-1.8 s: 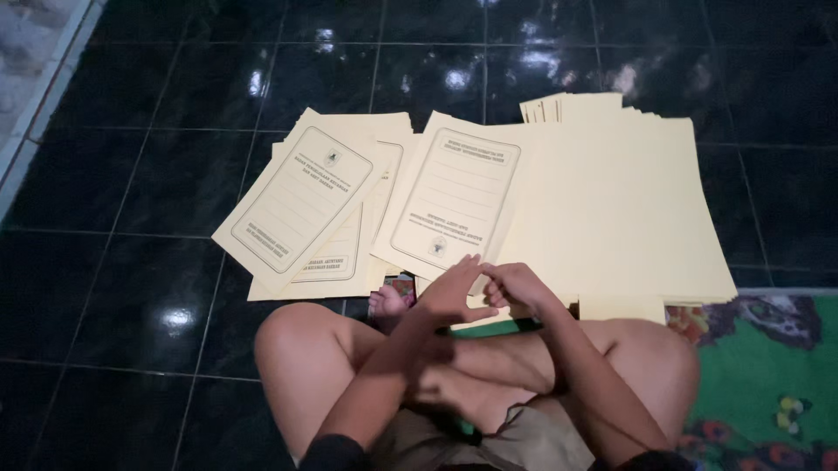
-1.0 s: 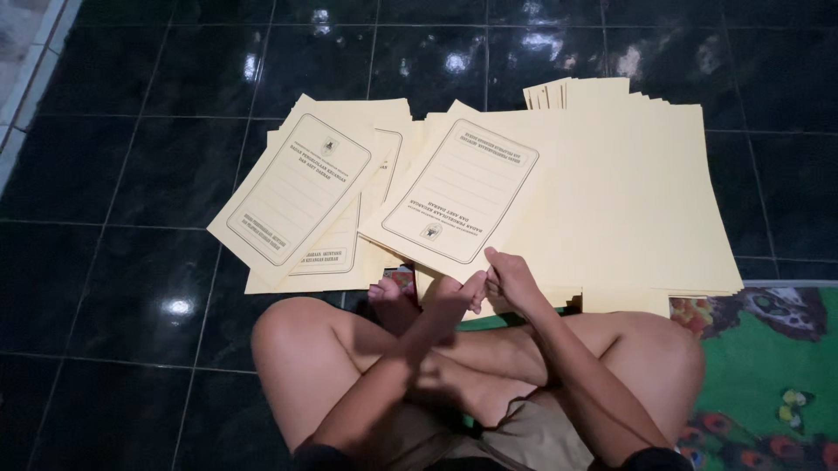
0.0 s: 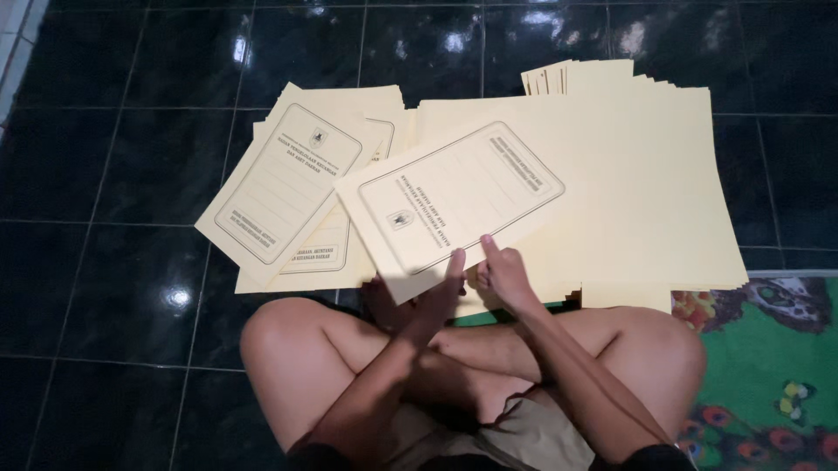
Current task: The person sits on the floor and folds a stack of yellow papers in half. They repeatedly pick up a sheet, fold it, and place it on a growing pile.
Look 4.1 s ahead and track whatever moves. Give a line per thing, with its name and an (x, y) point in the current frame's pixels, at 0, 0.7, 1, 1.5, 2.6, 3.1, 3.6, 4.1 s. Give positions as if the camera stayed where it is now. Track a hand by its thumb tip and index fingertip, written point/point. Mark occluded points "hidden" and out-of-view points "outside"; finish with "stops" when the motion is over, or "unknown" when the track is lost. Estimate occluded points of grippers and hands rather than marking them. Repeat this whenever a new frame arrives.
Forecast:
yellow printed paper folder: (461, 199) (445, 208) (432, 215) (418, 219) (485, 225) (481, 189) (492, 199) (489, 208)
left hand: (463, 244)/(466, 271) (466, 246)/(466, 277) (462, 238)/(465, 279) (474, 240)/(469, 280) (439, 263)/(427, 219) (431, 221)/(402, 191) (434, 234)/(432, 216) (431, 226)/(424, 223)
right hand: (486, 235)/(486, 279) (500, 231)/(491, 274) (507, 229)/(490, 271) (502, 238)/(482, 281) (554, 220)/(541, 217) (523, 236)/(527, 215) (544, 217)/(549, 229) (559, 220)/(567, 235)

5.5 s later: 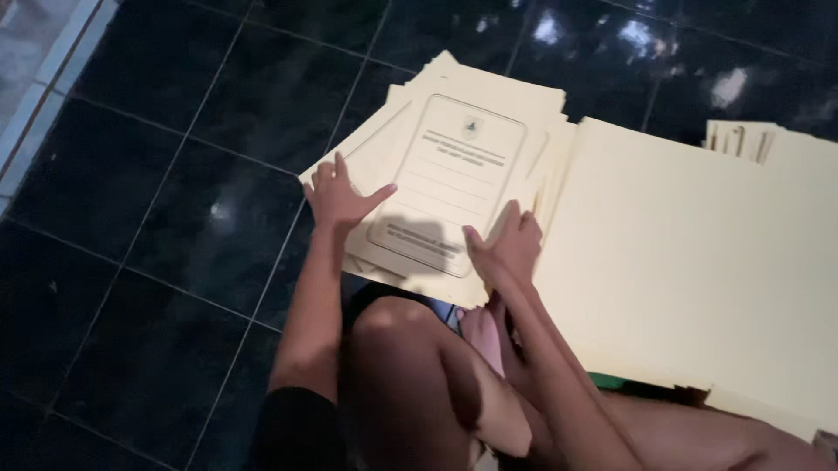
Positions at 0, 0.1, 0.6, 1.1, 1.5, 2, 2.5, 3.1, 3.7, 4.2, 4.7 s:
yellow printed paper folder: (449, 183) (430, 172) (407, 147) (445, 170) (493, 216) (649, 300) stops
yellow printed paper folder: (714, 268) (714, 268) (714, 268) (714, 268) (714, 268) (714, 268) (702, 256) (643, 209) (595, 208) (572, 202) (565, 204)
left hand: (400, 188)/(337, 157) (385, 172)/(327, 144) (381, 209)/(358, 217) (405, 227)/(383, 198) (480, 240)/(468, 204) (631, 379)/(608, 296) (597, 347)/(591, 306) (618, 312)/(627, 301) (537, 279)/(540, 287) (608, 331)/(611, 290) (591, 318)/(595, 286)
right hand: (464, 230)/(516, 206) (463, 227)/(516, 201) (460, 215)/(510, 191) (467, 228)/(520, 185) (532, 272)/(554, 242) (624, 394)/(668, 314) (636, 375)/(649, 315) (646, 321)/(649, 286) (593, 363)/(605, 314) (624, 319)/(664, 291) (643, 340)/(677, 306)

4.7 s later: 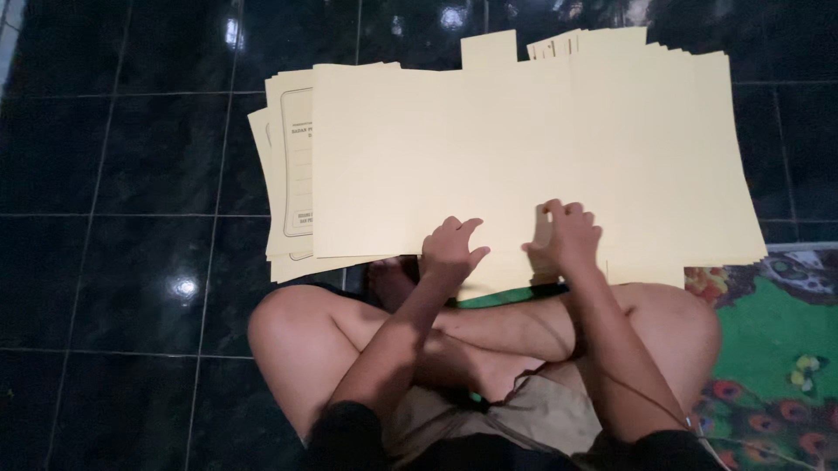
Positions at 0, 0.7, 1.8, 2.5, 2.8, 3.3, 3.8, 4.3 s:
yellow printed paper folder: (456, 162) (423, 153) (412, 156) (410, 155) (408, 151) (408, 154) (411, 152) (425, 146)
left hand: (486, 249)/(478, 220) (511, 270)/(501, 231) (486, 265)/(489, 236) (475, 264)/(489, 238) (474, 269)/(490, 237) (474, 245)/(485, 220) (493, 259)/(492, 230) (485, 252)/(492, 246)
right hand: (527, 251)/(546, 213) (498, 265)/(504, 244) (534, 176)/(532, 180) (572, 118)/(571, 124) (556, 150)/(556, 158) (493, 254)/(497, 253) (487, 280)/(497, 283) (555, 198)/(583, 188)

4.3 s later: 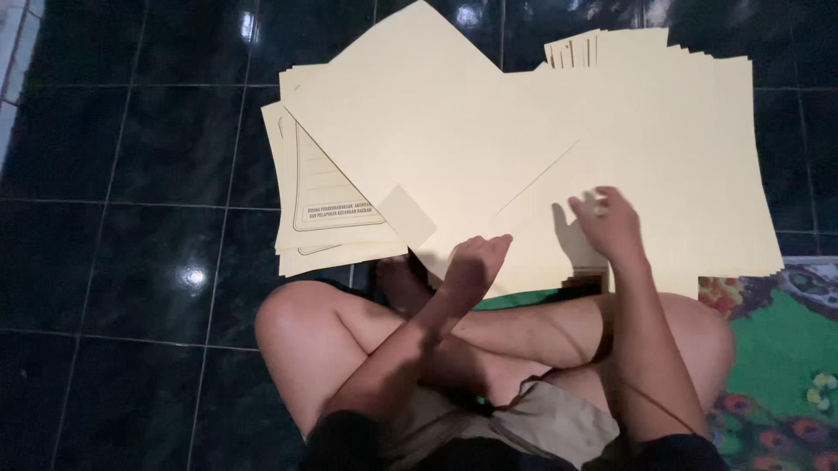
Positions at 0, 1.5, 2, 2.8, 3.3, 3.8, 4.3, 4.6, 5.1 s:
yellow printed paper folder: (439, 144) (455, 148) (454, 150) (454, 145) (454, 151) (474, 187) (529, 155) (493, 159) (489, 167)
left hand: (496, 254)/(503, 247) (480, 244)/(492, 230) (517, 268)/(511, 227) (524, 283)/(508, 227) (515, 259)/(524, 246) (508, 310)/(505, 311) (430, 223)/(429, 179) (420, 186)/(412, 165) (526, 284)/(531, 246)
right hand: (570, 201)/(599, 192) (541, 211)/(539, 224) (525, 231)/(516, 227) (539, 206)/(534, 206) (535, 191)/(546, 192) (575, 199)/(583, 191) (532, 260)/(551, 256) (519, 282)/(515, 250) (539, 234)/(557, 226)

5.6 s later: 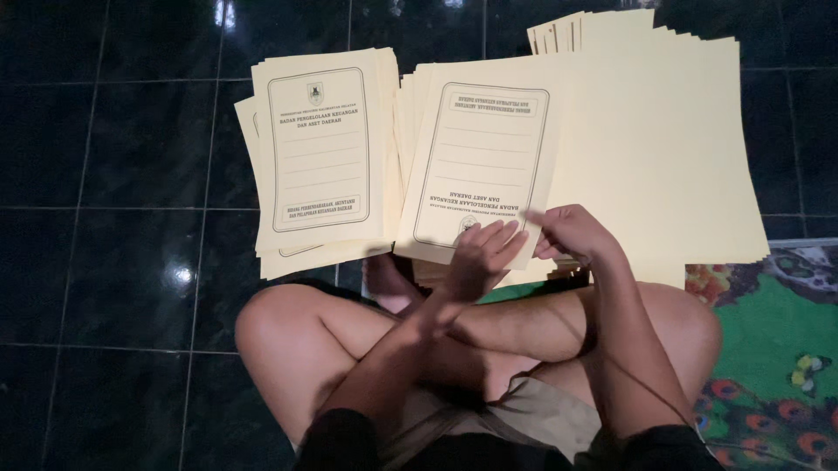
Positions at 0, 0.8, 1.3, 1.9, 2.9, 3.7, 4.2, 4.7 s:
yellow printed paper folder: (481, 167) (489, 187) (520, 183) (520, 140) (486, 187) (490, 220) (503, 154) (512, 166)
left hand: (508, 270)/(525, 236) (516, 288)/(539, 265) (515, 302)/(512, 244) (453, 227)/(493, 196) (466, 231)/(437, 196) (417, 173)/(406, 144) (446, 212)/(417, 166) (454, 202)/(436, 165)
right hand: (526, 216)/(531, 237) (547, 178)/(544, 223) (593, 173)/(578, 211) (651, 138)/(627, 142) (523, 230)/(495, 271) (549, 207)/(547, 193) (595, 165)/(559, 165) (552, 195)/(556, 183)

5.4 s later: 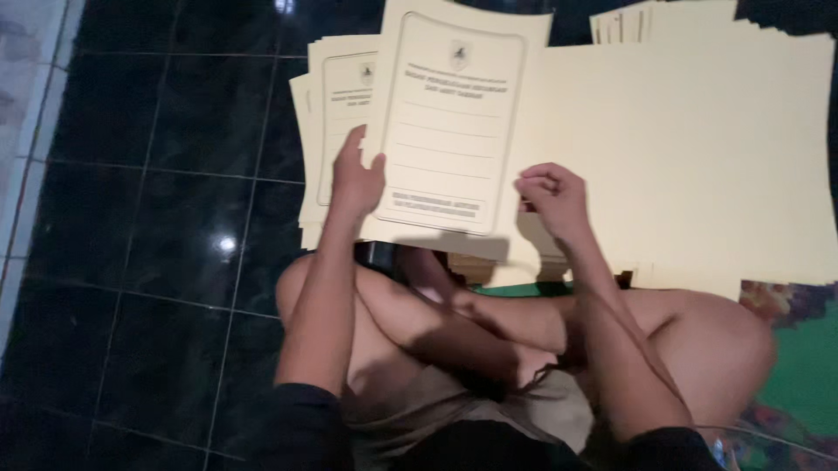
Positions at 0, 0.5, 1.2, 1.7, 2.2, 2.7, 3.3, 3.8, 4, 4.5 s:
yellow printed paper folder: (450, 126) (303, 130) (365, 119) stops
yellow printed paper folder: (648, 160) (648, 160) (648, 160) (686, 141) (669, 138) (540, 117) (515, 113) (523, 100) (523, 96) (522, 91)
left hand: (382, 155)/(365, 126) (301, 164)/(287, 144) (536, 239)/(529, 189) (519, 270)/(534, 223) (536, 217)/(540, 217) (472, 211)/(473, 207) (526, 231)/(521, 192) (541, 212)/(545, 214) (539, 208)/(542, 209) (539, 218)/(539, 203)
right hand: (519, 184)/(525, 176) (419, 160)/(415, 152) (565, 207)/(578, 188) (559, 274)/(581, 201) (599, 243)/(588, 198) (497, 265)/(506, 205) (552, 220)/(588, 183) (568, 200)/(590, 173) (552, 216)/(548, 213) (550, 218)/(547, 215)

